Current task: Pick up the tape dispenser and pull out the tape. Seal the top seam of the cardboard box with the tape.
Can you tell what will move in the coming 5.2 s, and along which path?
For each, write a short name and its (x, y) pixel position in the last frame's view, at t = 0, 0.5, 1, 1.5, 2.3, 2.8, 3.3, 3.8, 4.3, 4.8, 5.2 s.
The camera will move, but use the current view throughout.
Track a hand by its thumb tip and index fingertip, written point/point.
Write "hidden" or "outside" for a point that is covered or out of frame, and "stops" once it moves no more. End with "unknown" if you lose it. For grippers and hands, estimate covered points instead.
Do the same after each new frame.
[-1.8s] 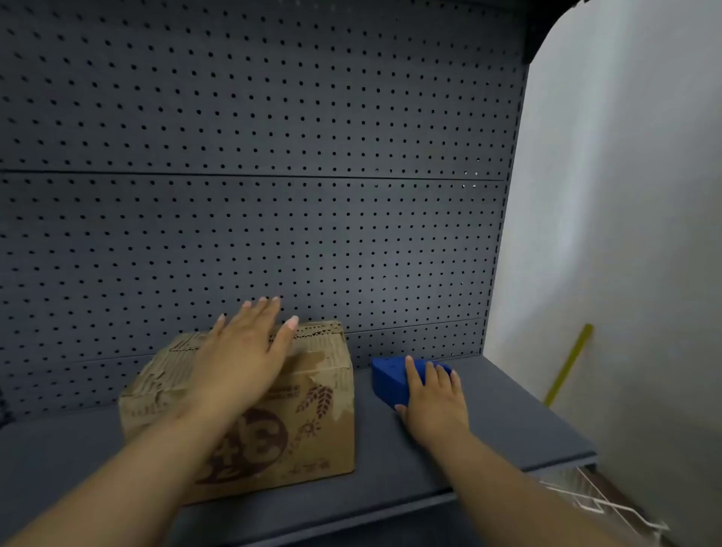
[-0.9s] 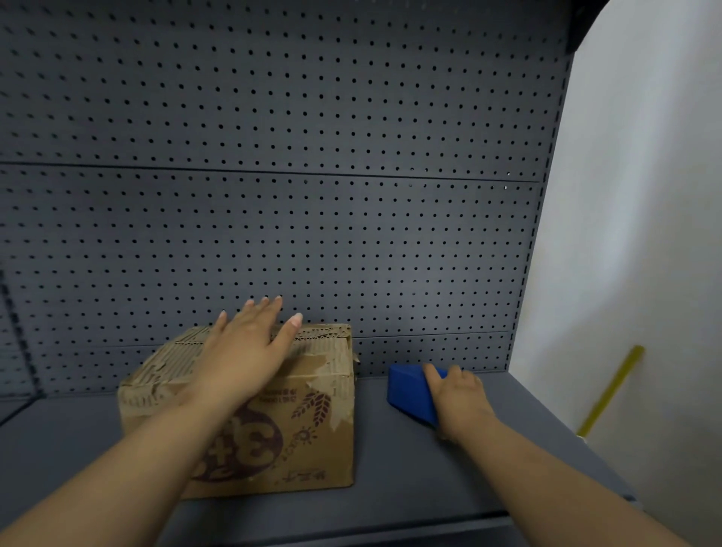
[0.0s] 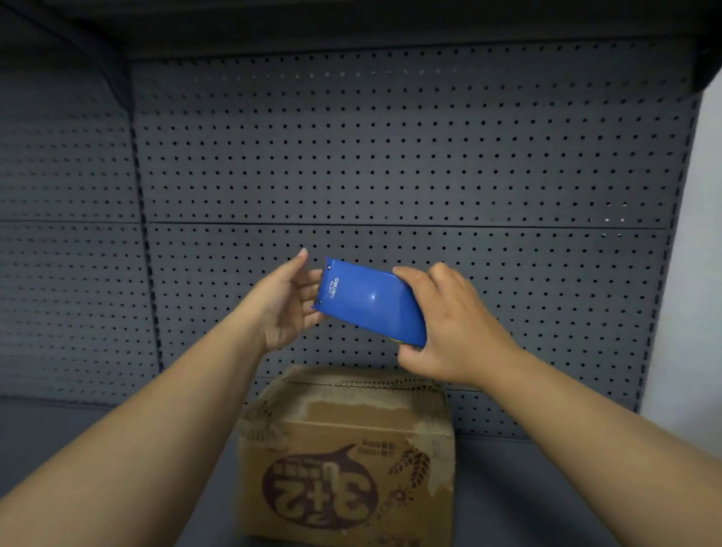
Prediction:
blue tape dispenser: (377, 303) (320, 297) (342, 299) (391, 341) (389, 365) (396, 367) (449, 375) (504, 393) (510, 397) (554, 405) (541, 425)
left hand: (315, 252)/(340, 276) (277, 286)/(291, 283) (251, 276)/(256, 274) (264, 349)/(263, 352) (277, 391)/(273, 412) (339, 376)/(345, 359) (337, 383)/(343, 366) (337, 383)/(339, 363) (412, 391)/(412, 374) stops
right hand: (397, 341)/(394, 270) (347, 326)/(315, 259) (372, 337)/(341, 262) (429, 367)/(378, 306) (416, 383)/(371, 323) (416, 377)/(370, 327) (482, 388)/(425, 333) (539, 410)/(478, 352) (548, 417)/(486, 357) (600, 441)/(533, 365) (573, 440)/(501, 383)

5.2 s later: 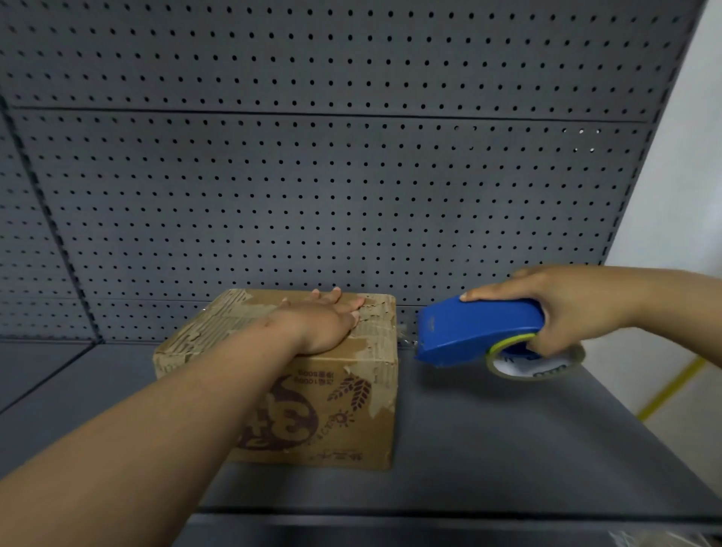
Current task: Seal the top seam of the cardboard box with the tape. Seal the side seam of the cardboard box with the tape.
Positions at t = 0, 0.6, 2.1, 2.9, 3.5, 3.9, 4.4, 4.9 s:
blue tape dispenser: (491, 335) (510, 295) (131, 154) outside outside (28, 317) (66, 335) (57, 351)
left hand: (357, 308)/(363, 292) (360, 306)/(365, 285) (181, 148)/(176, 139) (156, 210)/(169, 202) (182, 241)/(178, 245) (233, 273)/(235, 282) (225, 268)/(247, 266) (175, 296)/(258, 310)
right hand: (521, 348)/(454, 294) (519, 308)/(488, 255) (133, 188)/(142, 91) outside outside (13, 363)/(48, 265) (52, 369)/(93, 286) (38, 401)/(76, 304)

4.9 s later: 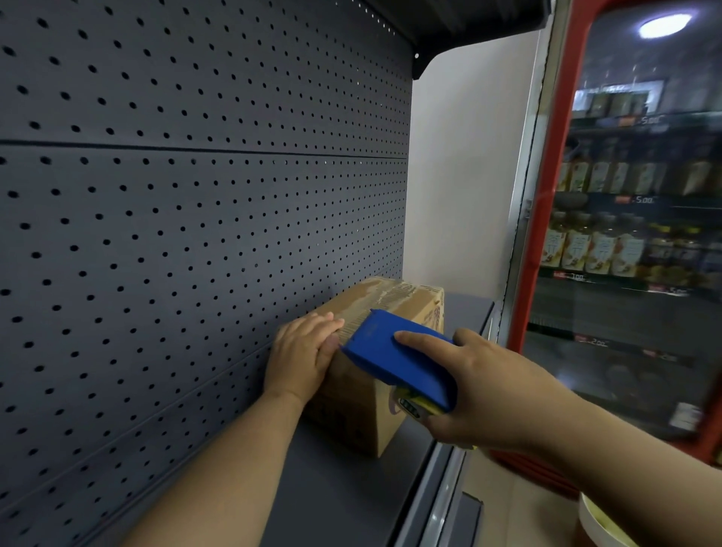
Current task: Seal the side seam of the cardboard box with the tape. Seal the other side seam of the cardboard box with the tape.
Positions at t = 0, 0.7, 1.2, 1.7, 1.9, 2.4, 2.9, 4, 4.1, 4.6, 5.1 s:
blue tape dispenser: (403, 363) (473, 406) (456, 395) (504, 365) (512, 363) (547, 315) (529, 274) (461, 218) (470, 220) (492, 251) (469, 261)
left hand: (336, 323)/(341, 320) (330, 326)/(338, 314) (371, 331)/(343, 314) (369, 324)/(369, 323) (410, 346)/(374, 335) (409, 371)/(360, 319) (334, 307)/(292, 313) (400, 202)/(398, 201) (400, 194)/(396, 197) (373, 233)/(369, 241) (360, 274)/(361, 275)
right hand: (409, 414)/(392, 321) (491, 464)/(449, 371) (454, 437)/(428, 371) (501, 388)/(480, 321) (510, 388)/(486, 323) (549, 348)/(536, 274) (535, 310)/(522, 242) (464, 247)/(458, 191) (472, 250)/(469, 195) (495, 271)/(479, 225) (470, 275)/(455, 237)

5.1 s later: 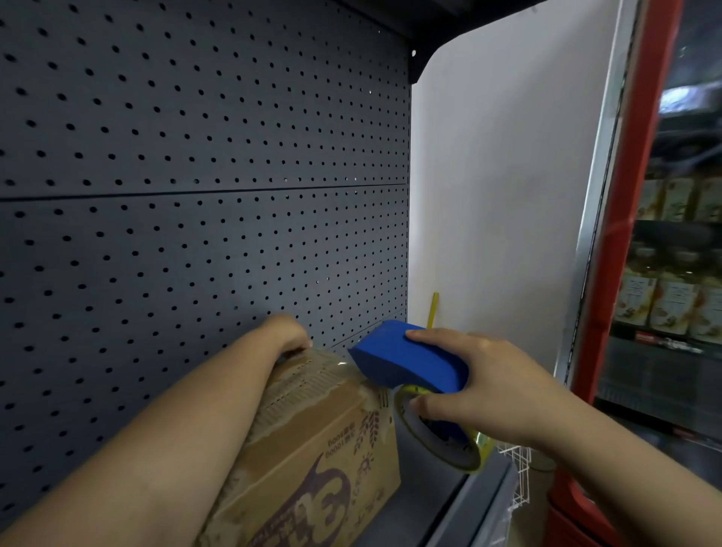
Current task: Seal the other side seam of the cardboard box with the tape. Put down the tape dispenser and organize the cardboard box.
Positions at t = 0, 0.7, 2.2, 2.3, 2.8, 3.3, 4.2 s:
blue tape dispenser: (414, 371) (418, 390) (491, 453) (482, 473) (477, 460) (509, 386) (386, 367)
left hand: (304, 345)/(296, 351) (346, 346)/(341, 369) (404, 386)/(378, 404) (402, 386)/(380, 404) (399, 380)/(376, 398) (411, 410)/(392, 391) (359, 346)/(331, 324)
right hand: (407, 400)/(399, 322) (414, 418)/(403, 340) (485, 493)/(457, 419) (483, 494)/(455, 424) (480, 501)/(448, 428) (502, 399)/(484, 338) (383, 412)/(373, 355)

